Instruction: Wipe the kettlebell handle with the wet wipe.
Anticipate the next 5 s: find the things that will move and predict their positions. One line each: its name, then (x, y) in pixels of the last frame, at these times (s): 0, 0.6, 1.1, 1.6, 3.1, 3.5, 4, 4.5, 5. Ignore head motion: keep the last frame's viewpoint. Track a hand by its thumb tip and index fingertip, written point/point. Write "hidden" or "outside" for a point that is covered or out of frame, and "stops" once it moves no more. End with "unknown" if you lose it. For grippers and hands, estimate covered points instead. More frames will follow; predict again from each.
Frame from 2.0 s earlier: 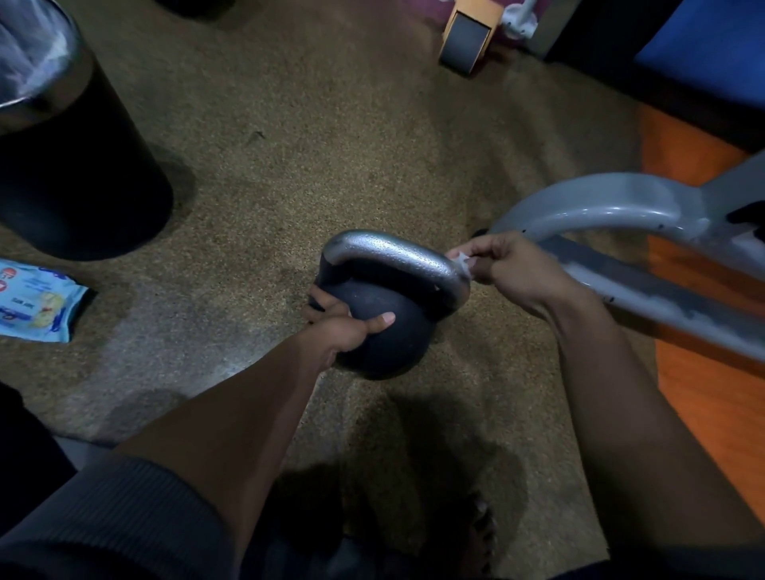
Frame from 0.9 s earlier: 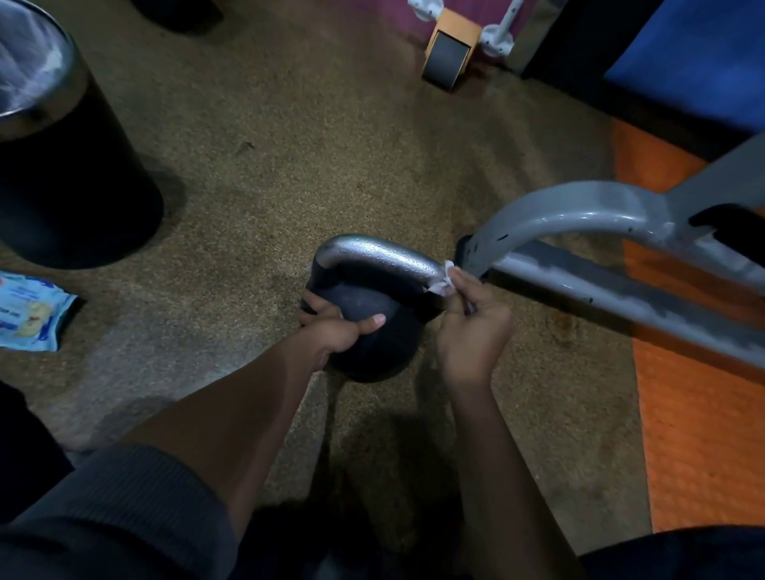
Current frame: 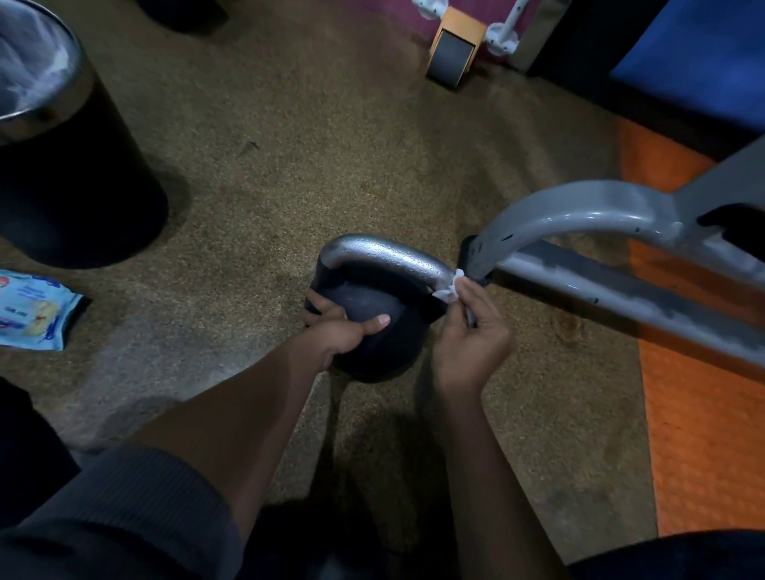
white wet wipe: (451, 289) (444, 281) (443, 299) (434, 301) (430, 300) (427, 299) (437, 281) (419, 276) (424, 289)
right hand: (454, 297)/(458, 279) (450, 291)/(452, 270) (448, 308)/(452, 288) (427, 297)/(419, 288) (424, 292)/(415, 284) (429, 297)/(416, 290) (437, 290)/(445, 273) (421, 285)/(423, 266) (429, 295)/(432, 277)

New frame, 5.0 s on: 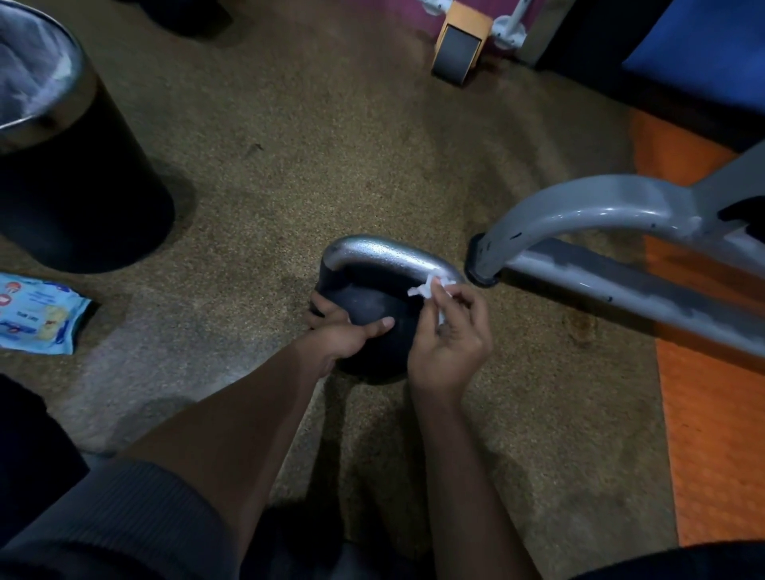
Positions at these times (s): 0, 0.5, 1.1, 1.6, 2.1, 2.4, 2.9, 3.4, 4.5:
white wet wipe: (430, 289) (441, 267) (451, 270) (439, 255) (448, 260) (443, 253) (442, 256) (443, 253) (439, 248)
right hand: (435, 295)/(438, 277) (450, 282)/(447, 257) (463, 272)/(456, 255) (454, 244)/(435, 245) (448, 249)/(438, 251) (447, 248)/(437, 249) (435, 266)/(431, 275) (428, 248)/(430, 252) (429, 227)/(422, 245)

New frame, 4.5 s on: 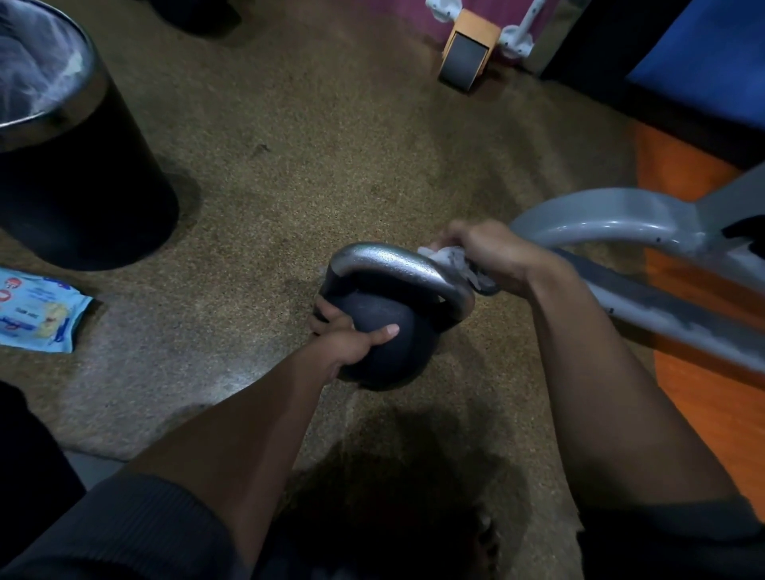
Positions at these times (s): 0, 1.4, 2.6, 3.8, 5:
white wet wipe: (447, 258) (451, 269) (421, 270) (422, 291) (419, 293)
right hand: (438, 237)/(429, 255) (467, 278)/(446, 250) (439, 293)/(427, 265) (426, 305)/(428, 281) (412, 302)/(424, 294)

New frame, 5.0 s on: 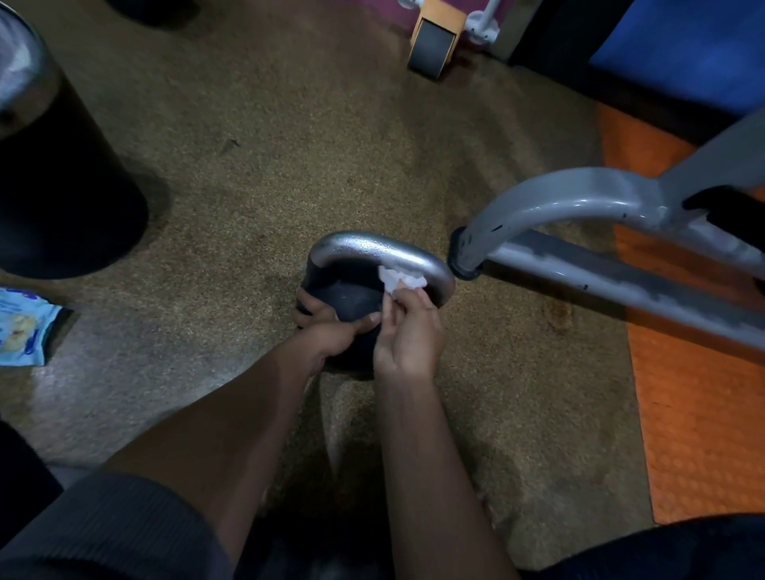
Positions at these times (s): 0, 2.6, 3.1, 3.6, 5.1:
left hand: (380, 310)/(298, 289) (378, 312)/(297, 289) (377, 312)/(297, 288) (371, 312)/(306, 290) (344, 287)/(314, 266)

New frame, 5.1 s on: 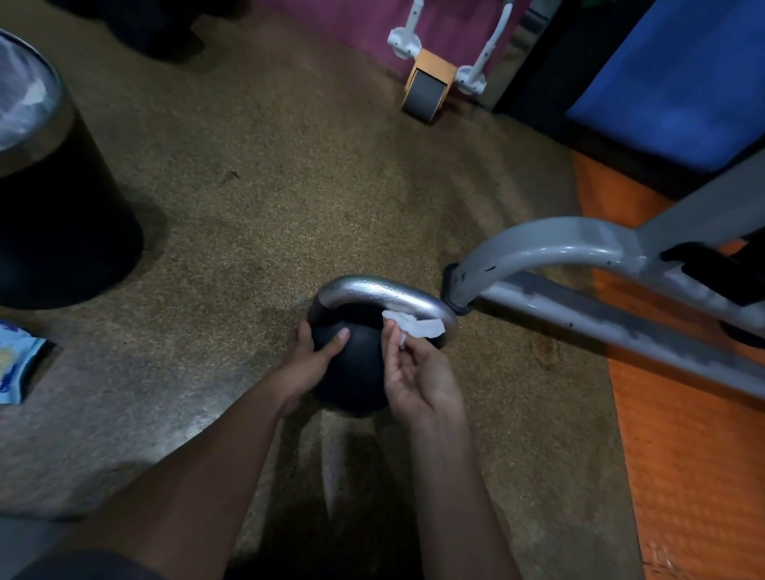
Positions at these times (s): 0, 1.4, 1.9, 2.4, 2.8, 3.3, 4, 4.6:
white wet wipe: (412, 325) (376, 319) (392, 310) (394, 310) (400, 296) (378, 294) (383, 288) (392, 297)
right hand: (395, 329)/(383, 320) (390, 324)/(396, 306) (396, 316)/(402, 296) (399, 316)/(405, 297) (404, 298)/(410, 280) (386, 295)/(387, 279) (393, 273)/(384, 259) (386, 294)/(382, 267)

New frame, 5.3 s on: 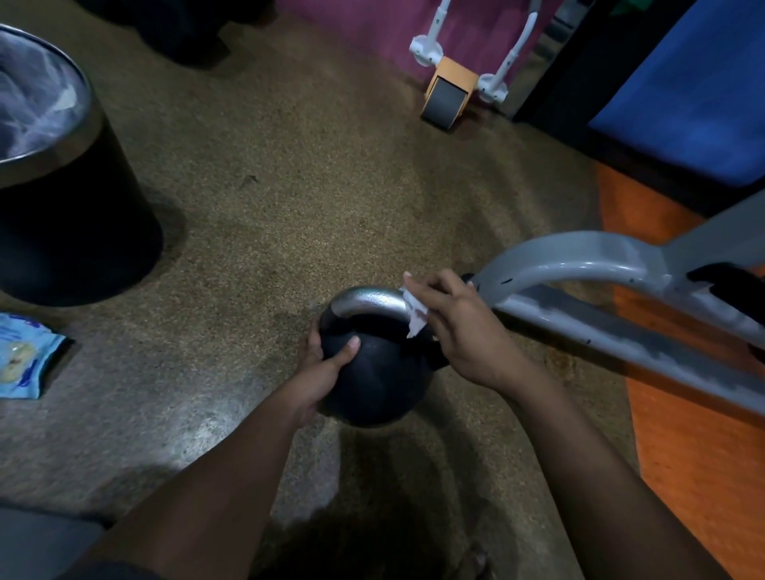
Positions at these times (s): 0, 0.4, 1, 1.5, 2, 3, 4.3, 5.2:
white wet wipe: (414, 311) (414, 303) (405, 289) (413, 285) (395, 289) (404, 329) (397, 303) (379, 309)
right hand: (420, 307)/(403, 268) (421, 292)/(407, 286) (410, 281)/(397, 283) (421, 285)/(412, 286) (403, 295)/(397, 299) (399, 305)/(397, 313) (401, 289)/(388, 286) (392, 315)/(381, 307)

